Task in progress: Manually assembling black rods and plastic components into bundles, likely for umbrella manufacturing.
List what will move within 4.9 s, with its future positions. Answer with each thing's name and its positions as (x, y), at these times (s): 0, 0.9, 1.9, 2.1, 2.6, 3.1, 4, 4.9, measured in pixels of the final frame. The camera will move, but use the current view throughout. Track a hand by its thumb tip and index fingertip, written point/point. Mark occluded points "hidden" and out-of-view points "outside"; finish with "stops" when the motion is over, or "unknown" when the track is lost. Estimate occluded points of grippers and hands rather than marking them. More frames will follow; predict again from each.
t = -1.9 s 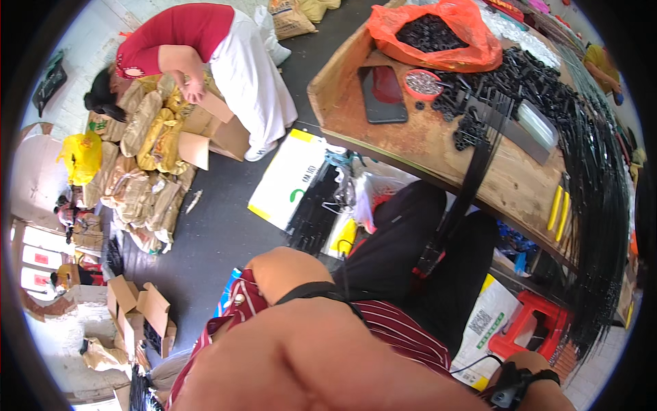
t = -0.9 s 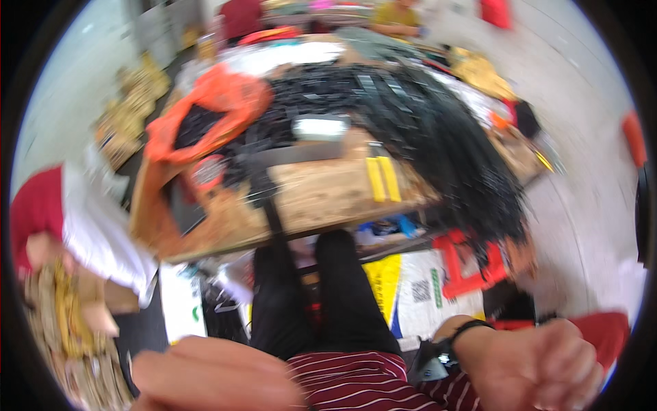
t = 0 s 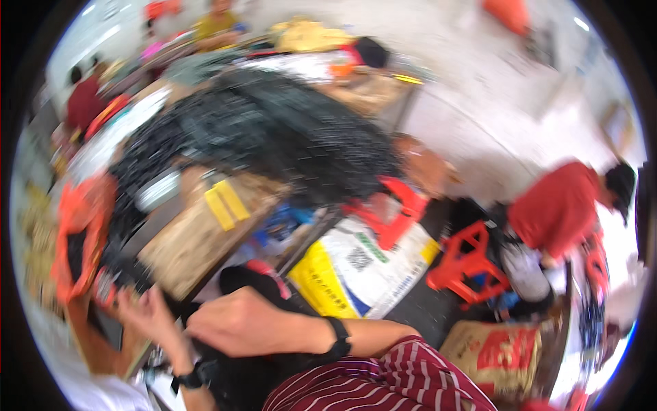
bundle of black umbrella ribs: (164, 303) (192, 283) (191, 296) (204, 299) (211, 284) (215, 298) (241, 316) (225, 304)
left hand: (153, 286)/(125, 286) (163, 276)/(167, 263) (155, 268)/(161, 256) (174, 279)/(156, 254) unknown
right hand: (204, 332)/(206, 327) (188, 270)/(186, 259) (180, 286)/(178, 306) (190, 277)/(186, 287) (188, 273)/(187, 283) (190, 281)/(188, 287) (191, 288)/(197, 301) (193, 291)/(190, 297)

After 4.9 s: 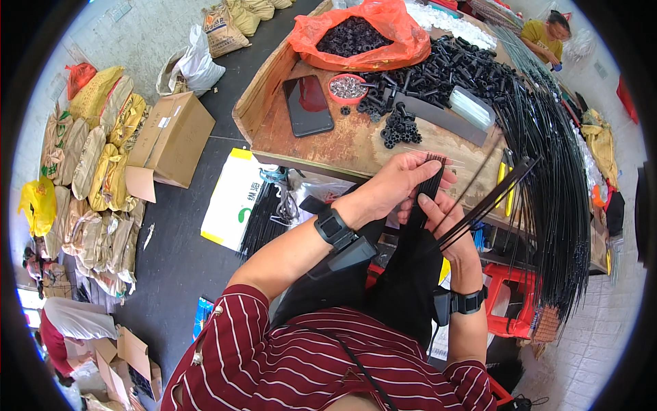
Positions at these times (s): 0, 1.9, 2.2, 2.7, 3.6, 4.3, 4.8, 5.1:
bundle of black umbrella ribs: (421, 231) (441, 239) (443, 238) (434, 235) (439, 232) stops
clear plastic box of wires: (472, 108) (472, 108) (472, 108) (472, 108) (472, 108) (475, 114) (485, 124) (485, 122)
left hand: (435, 162)/(446, 163) (453, 155)/(448, 146) (454, 138)/(453, 126) (473, 100)/(471, 83) (464, 99)/(469, 79) (468, 128)/(477, 111) (480, 134)/(494, 118) (489, 115)/(493, 111)
right hand: (423, 197)/(410, 195) (450, 195)/(442, 196) (456, 196)/(447, 196) (444, 199)/(435, 199) (441, 208)/(431, 207) stops

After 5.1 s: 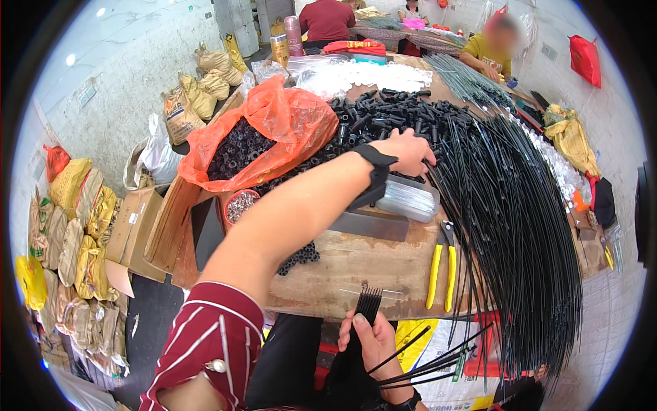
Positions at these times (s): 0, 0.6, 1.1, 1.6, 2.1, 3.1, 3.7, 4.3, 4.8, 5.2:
bundle of black umbrella ribs: (356, 341) (358, 340) (361, 335) (365, 342) (352, 350) (338, 350) (321, 358) (321, 359) (323, 354) (318, 355)
black plastic runner tube: hidden hidden hidden hidden (288, 205) (279, 267) (271, 268) (275, 270) (269, 294) (268, 292)
left hand: (423, 177)/(430, 168) (385, 171)/(392, 163) (362, 174)/(375, 169) (379, 165)/(383, 149) (294, 218)/(294, 216) (304, 282)/(311, 266) (297, 286)/(300, 270) (304, 291)/(306, 273) (289, 302)/(308, 284) (292, 303)/(304, 280)
right hand: (357, 316)/(347, 316) (361, 316)/(351, 316) (363, 310)/(354, 310) (367, 306)/(362, 306) (356, 310)/(350, 311) (340, 314)/(335, 309) (316, 328)/(312, 315) (314, 326)/(313, 313) (315, 324)/(314, 309) (310, 326)/(312, 309)

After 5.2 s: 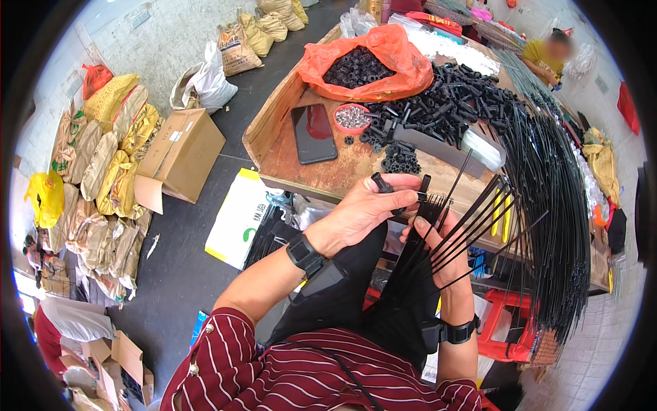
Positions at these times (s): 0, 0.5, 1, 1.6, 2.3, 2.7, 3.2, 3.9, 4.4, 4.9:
bundle of black umbrella ribs: (416, 252) (415, 251) (410, 245) (409, 238) (406, 233) (405, 233) (405, 235) (396, 227) (396, 230) (407, 242)
black plastic runner tube: (383, 186) (380, 191) (380, 187) (376, 188) (371, 184) (367, 187) (367, 188) (368, 178) (368, 183) (380, 181)
black plastic notched cap: (424, 187) (422, 186) (419, 184) (416, 182) (412, 182) (408, 182) (408, 184) (407, 190) (405, 196) (424, 193)
left hand: (408, 196)/(417, 181) (415, 201)/(416, 184) (415, 198)/(415, 181) (410, 198)/(412, 181) (406, 197)/(406, 181) (400, 196)/(403, 180) (399, 194)/(404, 181) (398, 192)/(407, 184) (394, 198)/(406, 190) (407, 203)/(420, 197)
right hand: (419, 219)/(417, 208) (417, 218)/(416, 207) (414, 215)/(414, 206) (413, 212)/(412, 204) (410, 213)/(408, 208) (406, 213)/(406, 202) (406, 213)/(404, 202) (405, 213)/(402, 214) (405, 214)/(402, 217) (424, 216)/(411, 211)

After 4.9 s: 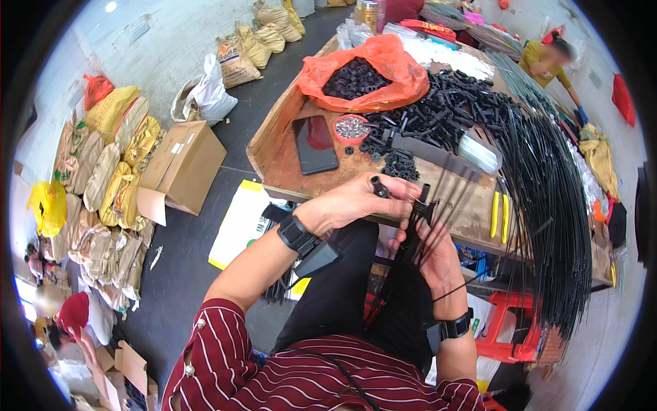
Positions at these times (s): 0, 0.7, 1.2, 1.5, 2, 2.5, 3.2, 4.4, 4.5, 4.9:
bundle of black umbrella ribs: (408, 247) (405, 251) (406, 252) (407, 254) (407, 258) (406, 262) (405, 263) (412, 240) (409, 240) (408, 231)
black plastic runner tube: (380, 188) (402, 161) (409, 160) (412, 163) (415, 164) (413, 171) (411, 172) (428, 162) (429, 162) (434, 155)
black plastic notched cap: (422, 198) (408, 186) (411, 187) (411, 191) (414, 194) (413, 201) (412, 201) (423, 188) stops
left hand: (406, 209)/(418, 202) (428, 148)/(435, 169) (412, 172)/(424, 156) (410, 175)/(425, 156) (410, 177)/(430, 155) (411, 185)/(428, 163) (406, 208)/(413, 193) (397, 217)/(393, 169) (392, 252)/(407, 182) (432, 228)/(418, 177)
right hand: (423, 220)/(410, 216) (415, 221)/(403, 214) (417, 221)/(403, 208) (418, 219)/(402, 205) (421, 220)/(405, 205) (420, 222)/(403, 207) (415, 218)/(405, 206) (422, 205)/(415, 199) (422, 205)/(415, 197) (420, 207)/(423, 190)

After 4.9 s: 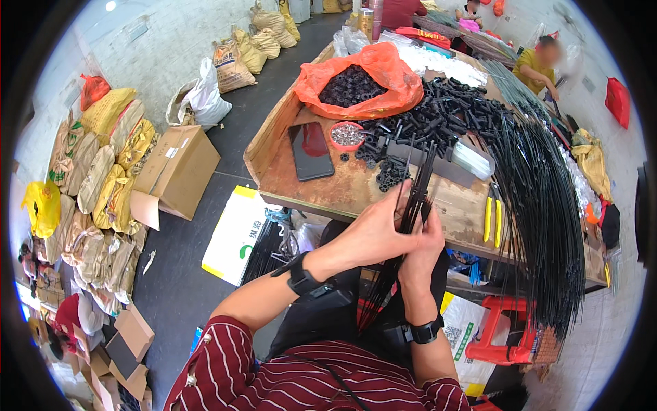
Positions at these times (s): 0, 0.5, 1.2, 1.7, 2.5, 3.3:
bundle of black umbrella ribs: (402, 236) (386, 234) (385, 229) (381, 224) (387, 223) (377, 223)
black plastic runner tube: (428, 162) (415, 165) (414, 157) (407, 156) (410, 157) (400, 155)
black plastic notched cap: (413, 196) (409, 199) (409, 192) (402, 190) (405, 190) (395, 189)
left hand: (426, 233)/(412, 184) (404, 190)/(413, 187) (408, 178)/(412, 181) (400, 173)/(409, 184) (407, 174)/(419, 181) (392, 174)/(397, 181)
right hand: (414, 212)/(417, 196) (406, 214)/(407, 206) (404, 202)/(403, 202) (399, 202)/(395, 203) (400, 200)/(398, 200) (394, 203)/(393, 200)

